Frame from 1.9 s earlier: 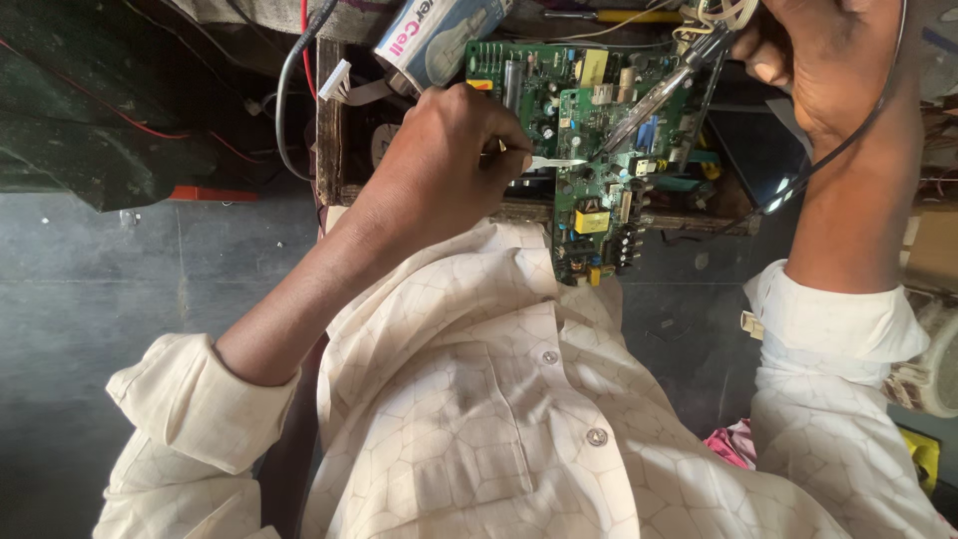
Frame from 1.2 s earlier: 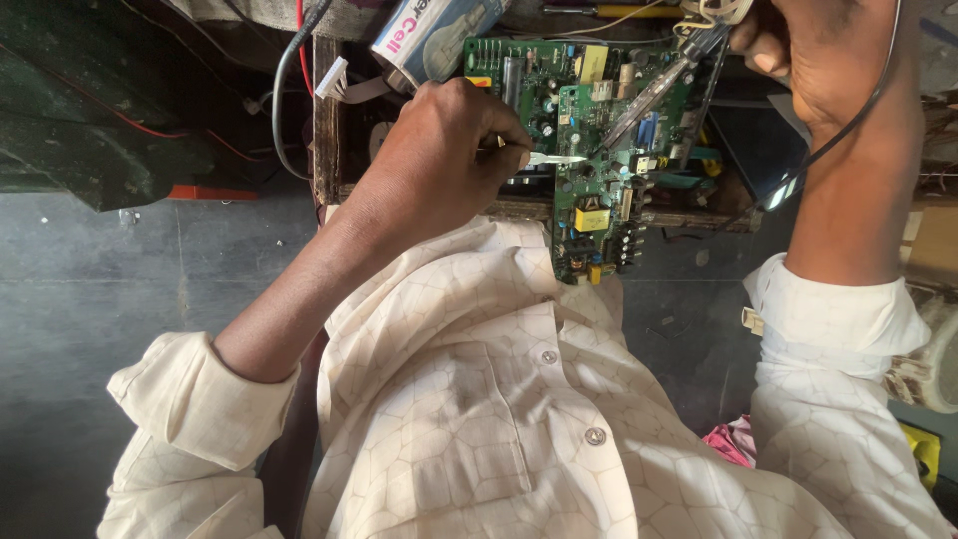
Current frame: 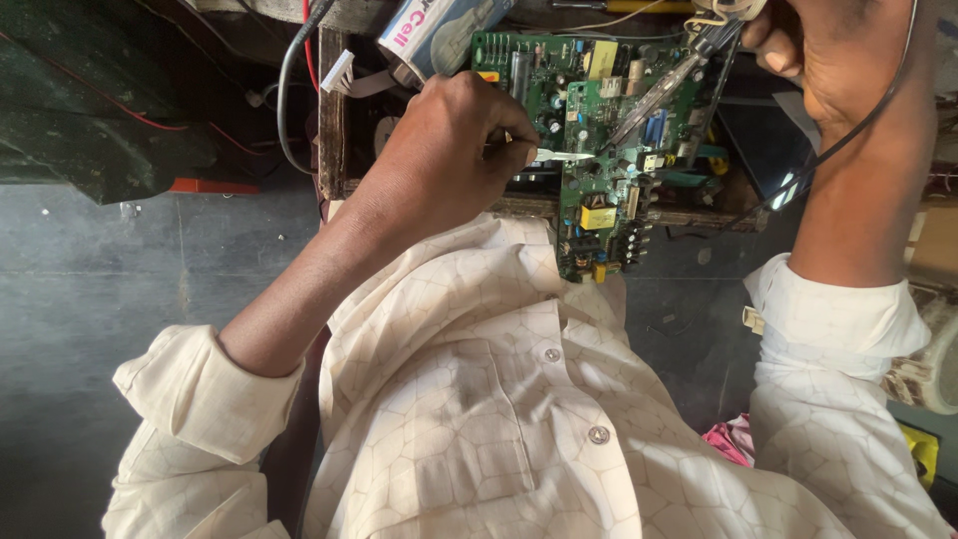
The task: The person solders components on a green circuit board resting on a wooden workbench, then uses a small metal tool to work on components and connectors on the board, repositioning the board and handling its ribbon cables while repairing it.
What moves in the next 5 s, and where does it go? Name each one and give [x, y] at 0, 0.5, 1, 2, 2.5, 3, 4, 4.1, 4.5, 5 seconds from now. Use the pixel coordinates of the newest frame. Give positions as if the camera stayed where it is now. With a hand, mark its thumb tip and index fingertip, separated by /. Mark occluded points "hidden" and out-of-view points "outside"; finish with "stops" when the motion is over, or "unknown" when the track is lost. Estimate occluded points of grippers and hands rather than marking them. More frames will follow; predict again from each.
soldering iron with black handle: [709, 43] [711, 44] [712, 44] [712, 44] [712, 43] [709, 39] [773, 71] [777, 138] [768, 191] [767, 175]
right hand: outside/[772, 1] outside outside/[771, 1] outside outside outside [888, 1]/[859, 29] [897, 117]/[875, 109] [844, 212]/[840, 176] [848, 188]/[841, 158]

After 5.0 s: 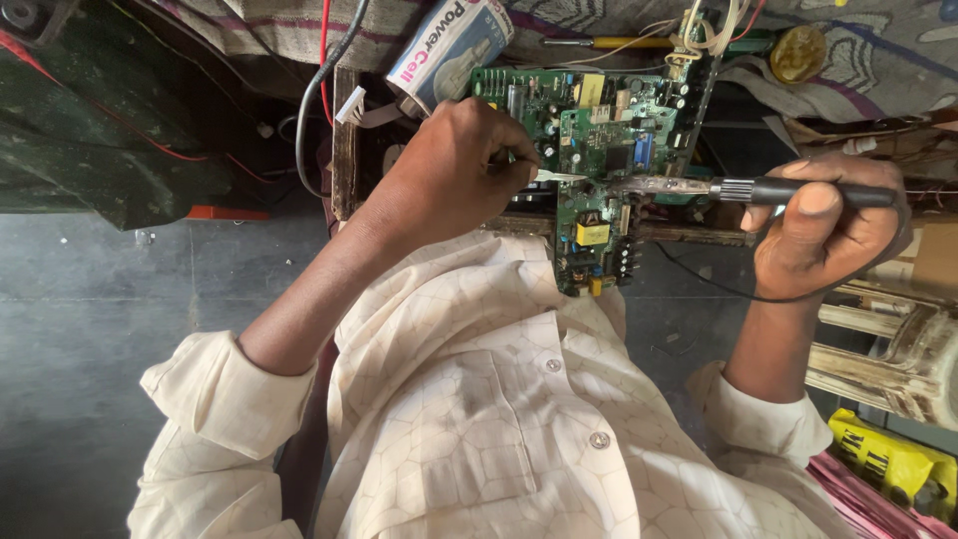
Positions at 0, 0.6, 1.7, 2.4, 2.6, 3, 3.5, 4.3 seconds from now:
soldering iron with black handle: [744, 190] [735, 189] [728, 191] [713, 214] [717, 215] [742, 221] [812, 214] [821, 212]
metal tweezers: [536, 174] [531, 174] [532, 177] [533, 177] [534, 176] [534, 174] [557, 180] [576, 179]
left hand: [523, 168]/[530, 160] [517, 167]/[525, 160] [520, 172]/[525, 168] [518, 172]/[524, 168] [519, 173]/[524, 169] [519, 167]/[526, 163] [548, 176]/[553, 170] [566, 177]/[570, 169]
right hand: [815, 200]/[810, 173] [803, 205]/[802, 173] [780, 212]/[787, 170] [752, 247]/[785, 204] [734, 258]/[742, 201] [795, 253]/[811, 219] [910, 246]/[873, 226] [904, 246]/[876, 234]

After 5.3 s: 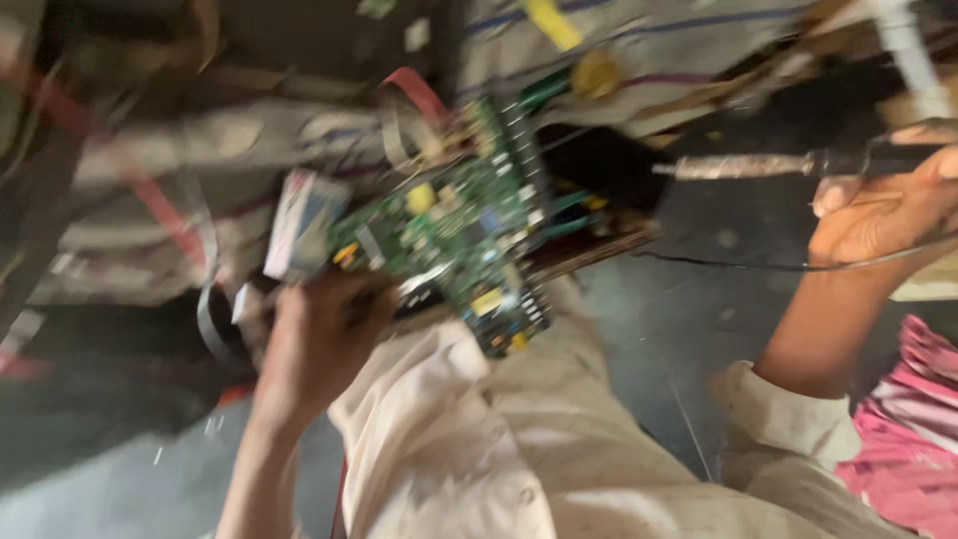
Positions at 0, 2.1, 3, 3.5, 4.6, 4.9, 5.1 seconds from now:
metal tweezers: [404, 286] [448, 324] [559, 292] [661, 185] [699, 160] [686, 188] [567, 294]
left hand: [391, 295]/[393, 285] [434, 351]/[433, 322] [447, 330]/[434, 318] [446, 320]/[442, 310] [430, 293]/[433, 269] [435, 289]/[437, 267] [435, 284]/[434, 264]
right hand: outside/[917, 144] [640, 232]/[643, 200] [526, 283]/[525, 269] [633, 199]/[634, 203] [699, 194]/[693, 193] [677, 227]/[670, 225] [542, 323]/[543, 310]

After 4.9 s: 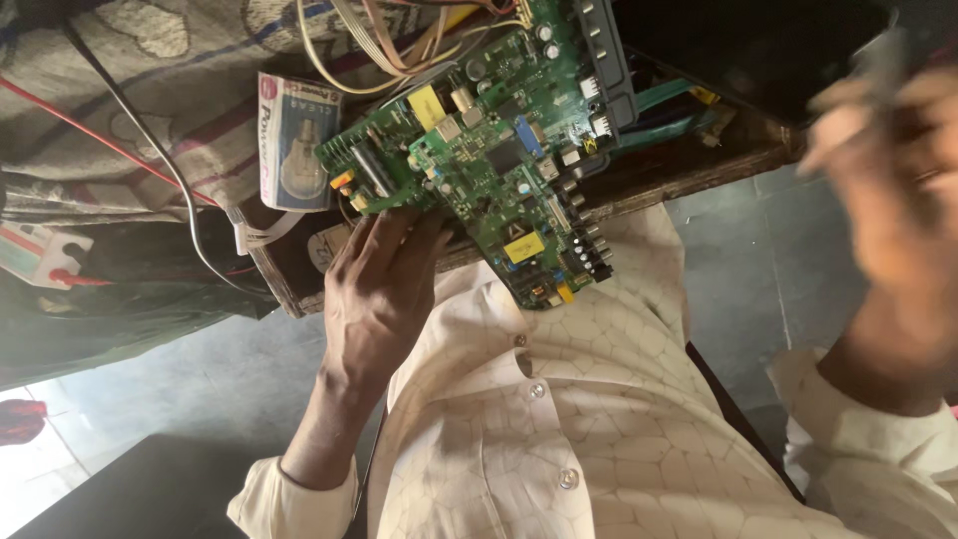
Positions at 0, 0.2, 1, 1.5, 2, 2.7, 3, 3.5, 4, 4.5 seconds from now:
metal tweezers: [880, 75] [628, 247] hidden hidden hidden [558, 260] [540, 252] [664, 247] [521, 207] [516, 211]
small L-shaped green circuit board: [503, 189] [504, 188] [695, 144] [774, 236] [723, 198] [485, 176] [482, 177] [466, 194] stops
large green circuit board with ribbon cables: [415, 145] [415, 145] [416, 156] [402, 147] [393, 152] [384, 157] stops
left hand: [441, 242]/[440, 216] [441, 235]/[433, 214] [334, 230]/[321, 226] [266, 210]/[276, 203] unknown
right hand: [838, 149]/[827, 140] [586, 284]/[592, 263] [751, 253]/[737, 263] [783, 251]/[772, 259] [748, 247]/[742, 255] [528, 293]/[526, 287] [533, 275]/[541, 305] [641, 258]/[602, 249] [503, 216]/[516, 186] [497, 217]/[507, 192]

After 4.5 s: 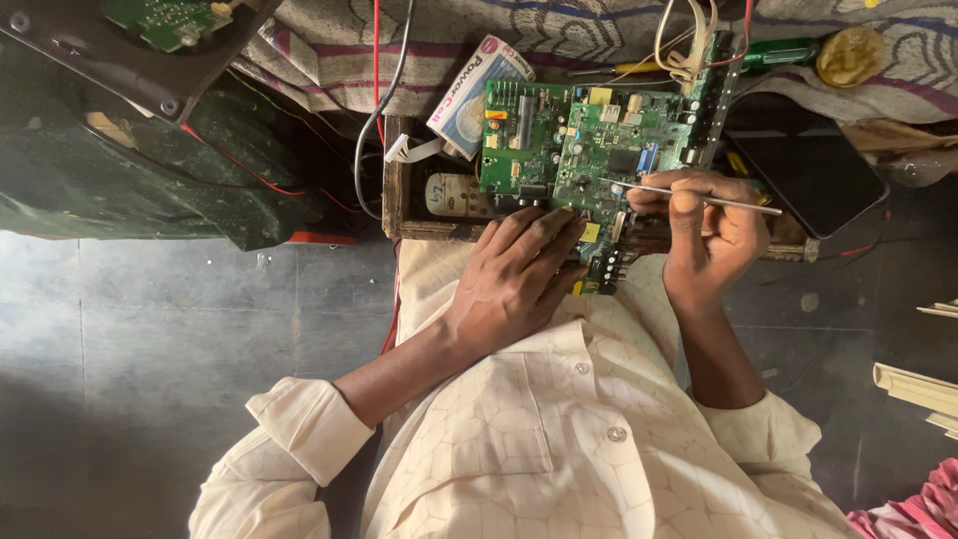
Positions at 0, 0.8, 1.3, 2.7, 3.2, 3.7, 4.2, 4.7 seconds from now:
metal tweezers: [693, 196] outside [930, 94] [956, 142] [690, 241] [668, 234] [661, 233] [675, 230]
right hand: [682, 194]/[685, 183] [946, 96]/outside [908, 81]/[917, 77] [911, 133]/[931, 134] [661, 239]/[675, 231] [646, 230]/[660, 225] [637, 228]/[650, 223] [647, 225]/[662, 217]

